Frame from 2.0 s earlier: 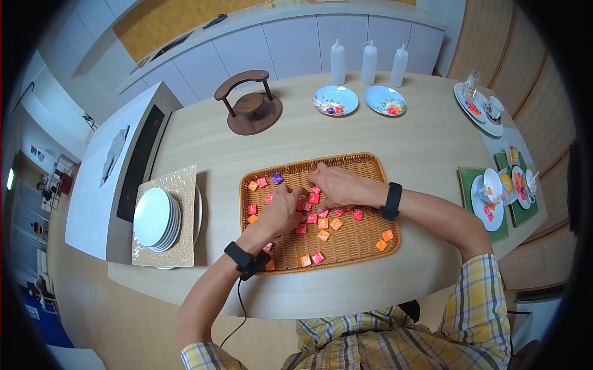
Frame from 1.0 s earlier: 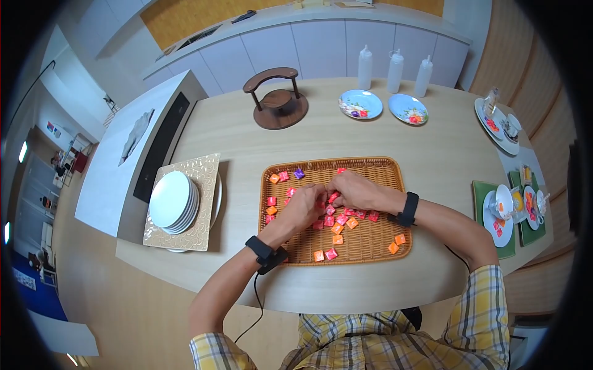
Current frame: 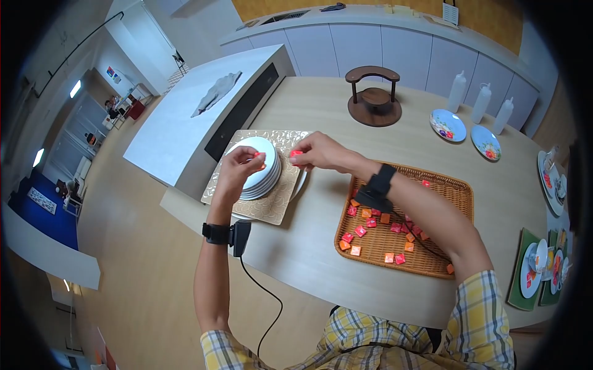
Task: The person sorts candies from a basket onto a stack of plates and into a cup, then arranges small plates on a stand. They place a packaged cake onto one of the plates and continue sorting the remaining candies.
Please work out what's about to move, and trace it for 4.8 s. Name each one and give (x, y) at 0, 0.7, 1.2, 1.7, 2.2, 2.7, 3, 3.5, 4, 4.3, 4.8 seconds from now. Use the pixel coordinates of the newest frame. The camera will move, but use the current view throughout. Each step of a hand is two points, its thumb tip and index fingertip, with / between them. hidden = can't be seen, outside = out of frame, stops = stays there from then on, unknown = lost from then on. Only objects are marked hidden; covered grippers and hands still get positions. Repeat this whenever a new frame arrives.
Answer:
bunch of orange and pink candies: (258, 159) (243, 169) stops
bunch of pink candies: (296, 154) (255, 161) (258, 153) (264, 156) stops
left hand: (263, 155)/(259, 155) (245, 163)/(242, 162) (239, 158)/(237, 159) (250, 150)/(247, 145) (413, 170)/(411, 162) (427, 223)/(433, 194) (428, 226)/(432, 201) (426, 234)/(433, 206) (425, 234)/(432, 207) (424, 234)/(429, 215) (426, 233)/(428, 222)
right hand: (290, 161)/(294, 164) (252, 164)/(255, 156) (259, 155)/(262, 152) (314, 146)/(311, 141) (440, 161)/(440, 158) (448, 220)/(453, 201) (442, 237)/(445, 209) (439, 240)/(441, 211) (438, 241)/(438, 216) (439, 243)/(441, 220) (441, 241)/(445, 220)

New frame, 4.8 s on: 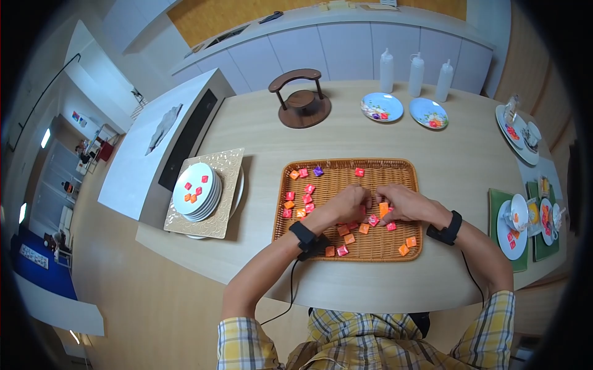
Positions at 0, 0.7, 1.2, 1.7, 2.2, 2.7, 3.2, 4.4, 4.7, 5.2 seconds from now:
bunch of purple and pink candies: (365, 206) (364, 209) hidden hidden hidden (362, 209) (360, 205) (191, 189) (189, 189) (189, 196)
bunch of orange and pink candies: (385, 209) (385, 208) (389, 205) (395, 207) (390, 209) (381, 211) (379, 211) (195, 181) (195, 182) (193, 191)
left hand: (366, 220)/(366, 208) (367, 220)/(368, 209) (371, 213)/(375, 200) (376, 205)/(374, 193) (366, 215)/(367, 205) (361, 213)/(365, 207) (359, 216)/(359, 203) (192, 191)/(187, 187) (185, 186)/(183, 180) (186, 198)/(188, 189)
right hand: (381, 225)/(383, 203) (383, 219)/(386, 203) (392, 208)/(392, 194) (397, 204)/(397, 193) (391, 217)/(392, 204) (378, 224)/(381, 202) (380, 222)/(384, 210) (198, 175)/(198, 172) (199, 175)/(198, 174) (199, 187)/(195, 185)

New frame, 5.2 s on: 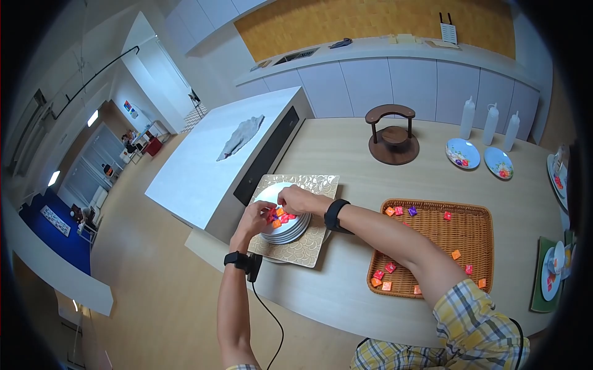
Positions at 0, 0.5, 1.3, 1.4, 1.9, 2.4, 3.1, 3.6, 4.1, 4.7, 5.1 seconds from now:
left hand: (270, 217)/(274, 208) (273, 221)/(271, 215) (284, 199)/(281, 188) (307, 187)/(303, 177) (447, 206)/(445, 199) (453, 215)/(454, 213) (539, 237)/(537, 234) (549, 267)/(549, 259) (550, 264)/(547, 263) (548, 266)/(545, 266) (549, 268)/(549, 262)
right hand: (289, 209)/(282, 205) (292, 208)/(286, 206) (321, 194)/(314, 190) (343, 185)/(337, 182) (488, 206)/(483, 203) (490, 212)/(485, 209) unknown

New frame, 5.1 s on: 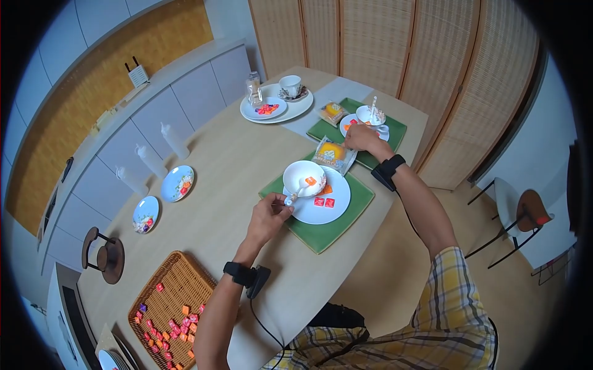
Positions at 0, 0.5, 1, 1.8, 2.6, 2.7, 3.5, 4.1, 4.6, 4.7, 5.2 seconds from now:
packaged yellow cake: (334, 154) (335, 154) (334, 154) (325, 127) (95, 342) (94, 353) (101, 363) stops
left hand: (291, 208)/(287, 203) (283, 213)/(279, 207) (280, 217)/(278, 210) (255, 220)/(252, 215) (89, 349)/(92, 341) (89, 359)/(91, 353) (98, 367)/(102, 367) outside/(98, 368) outside outside/(95, 368) (106, 320)/(106, 314)
right hand: (346, 145)/(351, 140) (344, 147)/(353, 143) (341, 148)/(353, 149) (335, 112)/(341, 112) (85, 333)/(84, 327) (88, 344)/(82, 334) (99, 360)/(98, 351) (101, 360)/(99, 350) (100, 351)/(99, 342) (98, 342)/(96, 333) (129, 260)/(131, 261)

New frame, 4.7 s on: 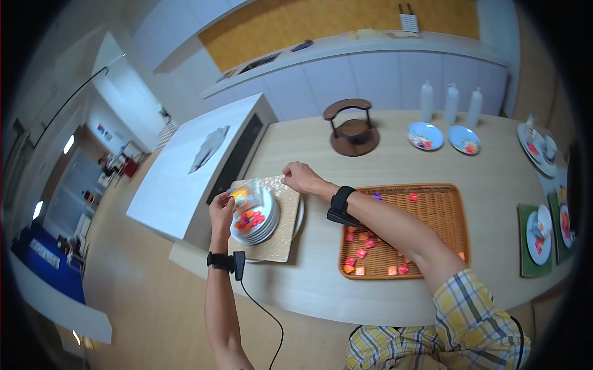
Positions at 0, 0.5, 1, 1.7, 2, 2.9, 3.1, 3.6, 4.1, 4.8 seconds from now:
small blue floral plate with candies: (425, 136) (425, 136) (425, 136) (425, 136) (425, 136) (425, 136) (425, 136) (423, 136) (407, 130) (357, 128)
left hand: (233, 197)/(230, 193) (348, 174)/(347, 169) (375, 182)/(375, 178) (376, 192)/(375, 189) stops
right hand: (284, 180)/(288, 172) (430, 156)/(426, 159) (461, 178)/(453, 177) (462, 182)/(455, 179) (461, 182)/(454, 179) (457, 157)/(453, 159) (446, 147)/(444, 153) (438, 145)/(435, 149) (427, 135)/(424, 140) (379, 132)/(376, 137)

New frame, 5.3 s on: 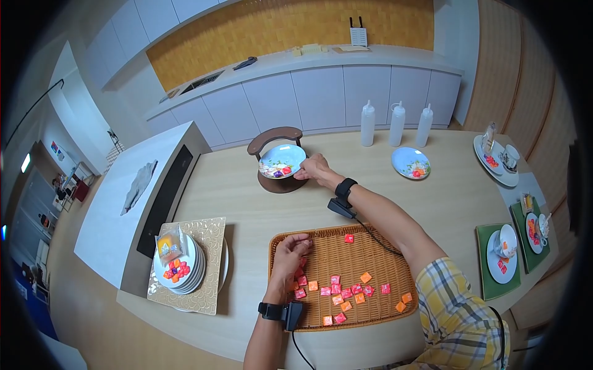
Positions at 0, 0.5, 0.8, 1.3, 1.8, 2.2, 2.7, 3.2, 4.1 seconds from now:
left hand: (308, 241)/(307, 237) (308, 241)/(307, 237) (308, 241)/(307, 237) (308, 241)/(307, 237) (309, 242)/(308, 238) (310, 243)/(308, 238) (325, 234)/(323, 227) (404, 179)/(399, 179) (396, 169)/(397, 174)
right hand: (302, 165)/(300, 169) (299, 159)/(299, 168) (301, 159)/(300, 168) (324, 162)/(322, 171) (357, 169)/(354, 178) (410, 185)/(404, 191) (430, 192)/(424, 194) (438, 190)/(431, 190) (438, 189)/(431, 189)

